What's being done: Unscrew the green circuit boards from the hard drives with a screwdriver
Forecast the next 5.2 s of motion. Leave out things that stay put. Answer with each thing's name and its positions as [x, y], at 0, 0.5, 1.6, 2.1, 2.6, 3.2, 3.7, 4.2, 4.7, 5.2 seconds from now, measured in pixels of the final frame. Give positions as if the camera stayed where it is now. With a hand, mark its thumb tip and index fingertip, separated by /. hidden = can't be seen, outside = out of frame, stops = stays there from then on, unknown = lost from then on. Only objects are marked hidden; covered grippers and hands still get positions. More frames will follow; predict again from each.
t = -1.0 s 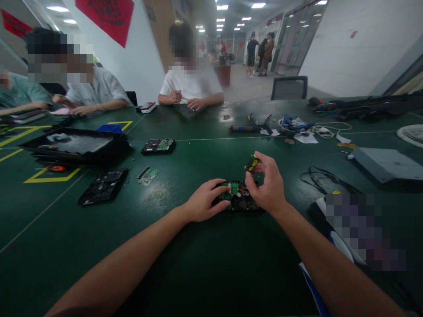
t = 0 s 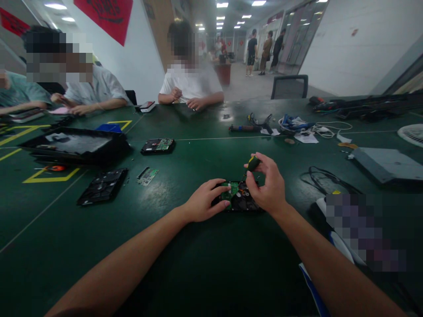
left hand: [228, 204]/[232, 188] [228, 204]/[232, 188] [227, 202]/[233, 188] [227, 202]/[232, 188] [227, 203]/[232, 188] [227, 203]/[232, 188] [228, 203]/[232, 188] [228, 204]/[232, 187] [231, 213]/[231, 181] [230, 216]/[230, 181]

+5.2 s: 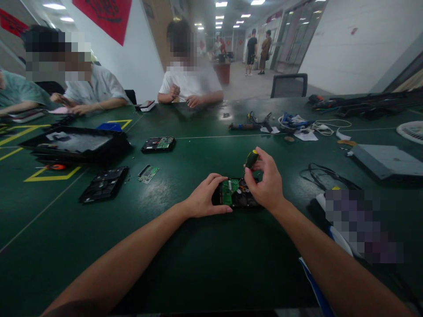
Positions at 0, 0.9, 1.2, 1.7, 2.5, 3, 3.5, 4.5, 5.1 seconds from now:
left hand: [230, 211]/[230, 177] [230, 213]/[232, 183] [229, 207]/[231, 182] [220, 191]/[227, 185] [222, 192]/[226, 188] [224, 193]/[227, 188] stops

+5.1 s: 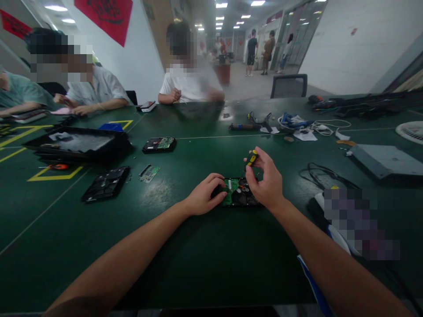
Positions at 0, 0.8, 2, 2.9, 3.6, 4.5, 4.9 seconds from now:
left hand: [225, 194]/[227, 187] [229, 205]/[229, 187] [229, 210]/[230, 187] stops

